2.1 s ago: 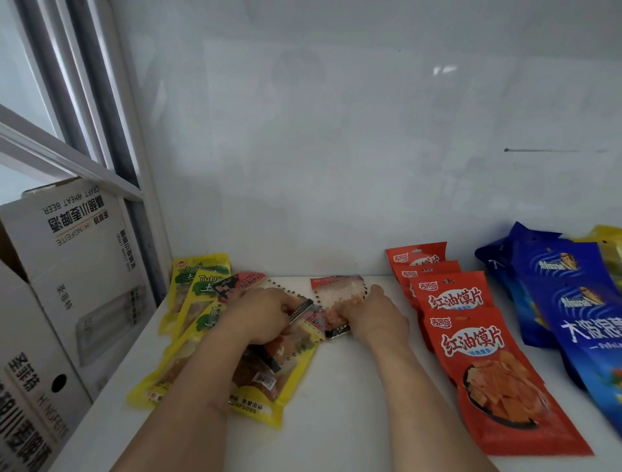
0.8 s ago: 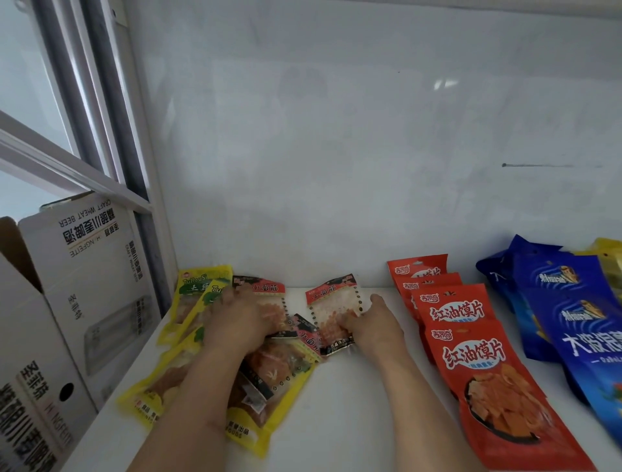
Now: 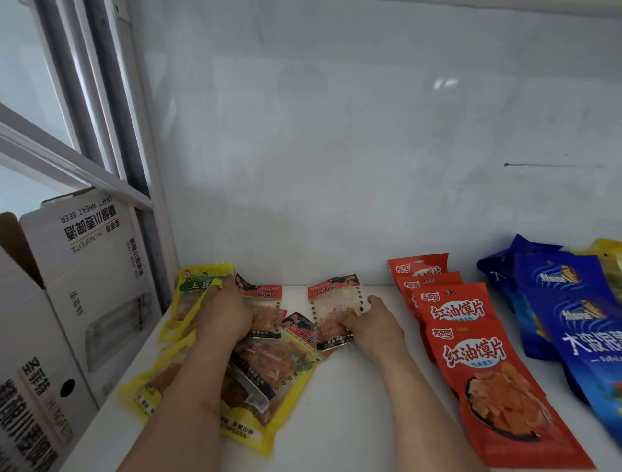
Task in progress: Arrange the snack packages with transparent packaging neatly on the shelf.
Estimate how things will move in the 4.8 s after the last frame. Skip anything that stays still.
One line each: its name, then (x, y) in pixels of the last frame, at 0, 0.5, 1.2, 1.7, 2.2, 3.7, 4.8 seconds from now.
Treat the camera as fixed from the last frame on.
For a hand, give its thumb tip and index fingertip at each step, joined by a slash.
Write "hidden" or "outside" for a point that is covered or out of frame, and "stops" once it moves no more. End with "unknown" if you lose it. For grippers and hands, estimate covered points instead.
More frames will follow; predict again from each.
clear snack packet with red and black top: (336, 311) (346, 301) (353, 284) (361, 286) (353, 271) stops
clear snack packet with red and black top: (259, 308) (265, 290) (304, 289) (340, 306) (351, 312) (336, 295) (336, 295)
clear snack packet with red and black top: (275, 360) (275, 360) (275, 360) (275, 360) (275, 360) (229, 368) (336, 358)
clear snack packet with red and black top: hidden hidden hidden (220, 358) (220, 358) (221, 359) (260, 332)
left hand: (240, 306)/(231, 284) (229, 278)/(235, 273) (286, 294)/(295, 290) (317, 306)/(320, 311) (331, 311)/(324, 315) (212, 335)/(226, 337) (247, 333)/(260, 337)
right hand: (339, 310)/(363, 301) (344, 304)/(355, 307) (356, 294)/(360, 295) (381, 272)/(369, 300) (371, 294)/(368, 286) (252, 354)/(289, 346) (337, 359)/(341, 345)

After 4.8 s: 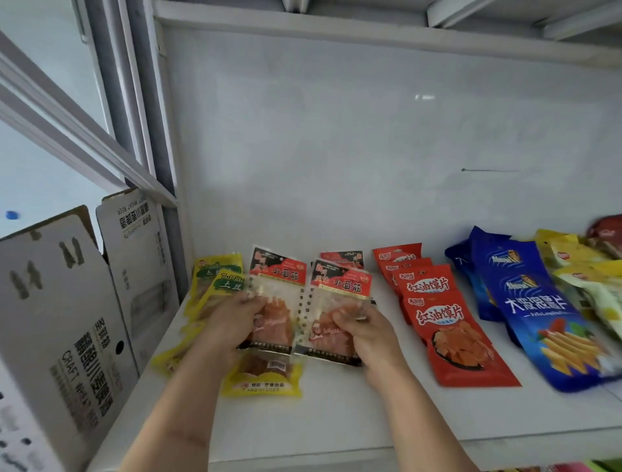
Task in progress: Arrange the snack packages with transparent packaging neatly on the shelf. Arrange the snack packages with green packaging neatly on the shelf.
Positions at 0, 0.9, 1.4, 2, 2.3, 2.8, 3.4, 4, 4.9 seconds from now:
clear snack packet with red and black top: (333, 313) (358, 306) (354, 280) stops
clear snack packet with red and black top: (273, 301) (332, 318) (352, 329) (351, 332) (359, 331) stops
yellow and green snack packet: (213, 272) (213, 272) (213, 272) (213, 272) (213, 272) (213, 272) (247, 278) (243, 279) (260, 271)
yellow and green snack packet: (220, 292) (220, 292) (220, 292) (220, 292) (242, 291) (237, 296) (248, 301) (241, 302) (242, 300)
left hand: (264, 300)/(273, 303) (315, 315)/(305, 302) (332, 337)/(314, 303) (324, 310)/(305, 289) (255, 284)/(243, 274) (225, 296)/(218, 301) (237, 294)/(220, 288) (239, 298)/(220, 311) (226, 293)/(224, 298)
right hand: (333, 318)/(337, 309) (371, 296)/(374, 296) (360, 299)/(367, 296) (353, 291)/(373, 275) (285, 282)/(295, 267) (240, 305)/(261, 304) (251, 300)/(273, 303) (257, 285)/(276, 292) (268, 274)/(263, 275)

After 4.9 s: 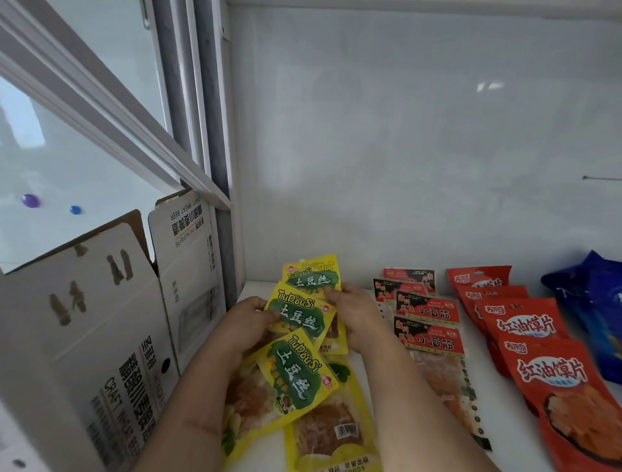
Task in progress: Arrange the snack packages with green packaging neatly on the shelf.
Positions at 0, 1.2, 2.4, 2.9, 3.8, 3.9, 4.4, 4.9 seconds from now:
yellow and green snack packet: (316, 287) (332, 279) (325, 277) stops
yellow and green snack packet: (295, 319) (314, 307) (319, 313) stops
yellow and green snack packet: (328, 425) (328, 425) (328, 432) (345, 445) (310, 359) (312, 355) (312, 326) (312, 326)
yellow and green snack packet: (273, 392) (273, 392) (257, 454) outside (229, 436) (236, 431) (298, 404) (314, 386)
left hand: (279, 312)/(277, 317) (304, 307)/(308, 305) (262, 439)/(217, 414) (239, 471)/outside (218, 419)/(219, 416) (229, 414)/(229, 413) (282, 389)/(263, 371) (307, 341)/(273, 321)
right hand: (326, 292)/(320, 292) (336, 289)/(339, 283) (341, 428)/(370, 413) (356, 446)/(373, 439) (321, 377)/(336, 359) (323, 368)/(336, 362) (326, 351)/(341, 350) (336, 314)/(371, 307)

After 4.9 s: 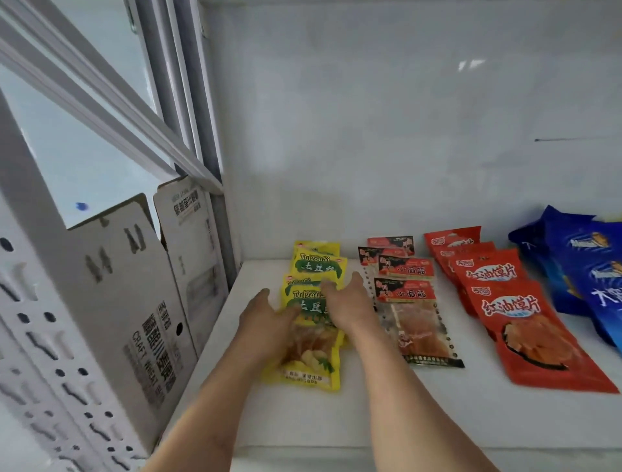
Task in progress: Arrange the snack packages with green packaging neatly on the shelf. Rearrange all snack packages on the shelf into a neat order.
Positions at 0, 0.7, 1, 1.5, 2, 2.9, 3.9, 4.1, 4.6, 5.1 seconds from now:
clear snack packet with red and black top: (406, 268) (406, 268) (406, 268) (406, 268) (406, 268) (406, 268) (406, 269) (399, 268) (387, 271) (387, 271)
yellow and green snack packet: (317, 269) (307, 263) (305, 265) (301, 260) (300, 263) (305, 259) stops
yellow and green snack packet: (309, 339) (308, 347) (308, 347) (312, 331) (313, 330) (312, 322) (307, 324) stops
left hand: (299, 299)/(268, 287) (304, 263)/(288, 268) (303, 275)/(276, 267) (323, 310)/(305, 288) (324, 310)/(307, 288) (317, 291)/(296, 280) (406, 264)/(371, 264) (402, 271)/(361, 263) (425, 311)/(402, 283) (411, 277)/(370, 270)
right hand: (324, 276)/(355, 270) (312, 247)/(328, 249) (316, 249)/(330, 249) (304, 254)/(316, 253) (308, 258)/(320, 255) (321, 260)/(329, 256) (419, 265)/(411, 264) (414, 255)/(410, 258) (396, 238)/(397, 247) (393, 246)/(389, 251)

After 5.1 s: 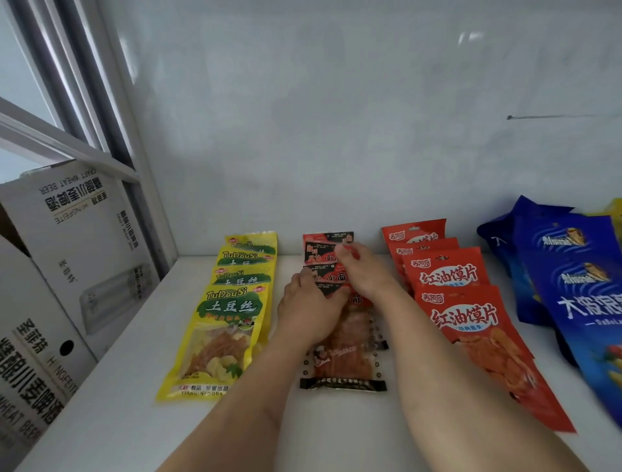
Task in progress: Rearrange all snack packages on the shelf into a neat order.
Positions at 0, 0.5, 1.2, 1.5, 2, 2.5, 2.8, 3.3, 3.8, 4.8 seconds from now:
red snack bag: (486, 348) (486, 348) (486, 348) (486, 348) (476, 352) (455, 349) (487, 356) (469, 342) (450, 330) (434, 324)
red snack bag: (446, 271) (446, 271) (446, 271) (446, 271) (452, 272) (434, 273) (431, 272) (410, 269) (393, 264) (420, 252)
red snack bag: (426, 246) (426, 246) (426, 246) (426, 246) (426, 246) (426, 246) (417, 251) (405, 250) (390, 248) (396, 243)
left hand: (351, 282)/(313, 271) (346, 304)/(317, 278) (348, 301)/(317, 274) (379, 289)/(342, 259) (460, 291)/(439, 283) (438, 292)/(415, 272) (471, 299)/(434, 259) (513, 352)/(463, 299) (488, 336)/(448, 293) (436, 269)/(415, 263)
right hand: (338, 243)/(338, 248) (330, 255)/(335, 248) (354, 259)/(352, 250) (426, 255)/(427, 242) (470, 293)/(473, 283) (448, 271)/(450, 266) (443, 245)/(452, 233) (430, 239)/(425, 241) (418, 248)/(421, 246) (431, 251)/(427, 247)

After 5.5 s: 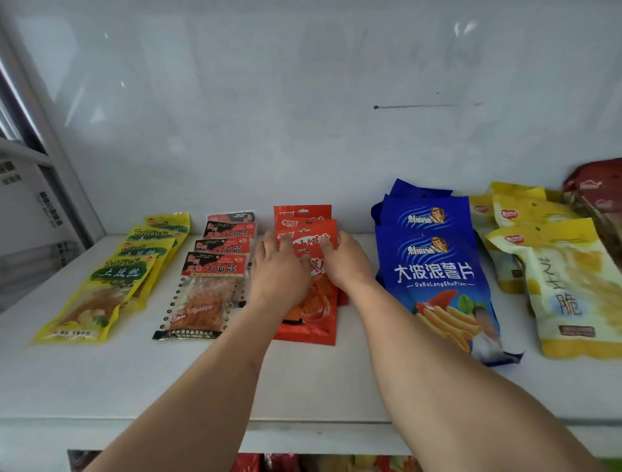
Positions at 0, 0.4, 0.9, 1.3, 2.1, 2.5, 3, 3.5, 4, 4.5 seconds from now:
red snack bag: (307, 292) (294, 292) stops
blue potato chip bag: (442, 294) (442, 294) (436, 299) (430, 302) (440, 303) (429, 293) (422, 291) (419, 297) (403, 296) (411, 297)
blue potato chip bag: (425, 215) (425, 215) (425, 215) (425, 215) (404, 217) (391, 220) (396, 222) (409, 217) stops
left hand: (305, 252)/(284, 231) (358, 267)/(337, 243) (434, 264)/(395, 258) (419, 267)/(396, 259) (459, 278)/(412, 246) (461, 289)/(422, 254) (456, 287)/(422, 261) (440, 276)/(400, 236) (412, 257)/(369, 240) (409, 253)/(363, 231)
right hand: (320, 233)/(327, 238) (377, 217)/(377, 215) (435, 271)/(454, 255) (435, 253)/(453, 253) (413, 206)/(431, 185) (394, 214)/(403, 202) (384, 219)/(392, 218) (422, 204)/(432, 200) (423, 238)/(430, 240) (439, 227)/(457, 219)

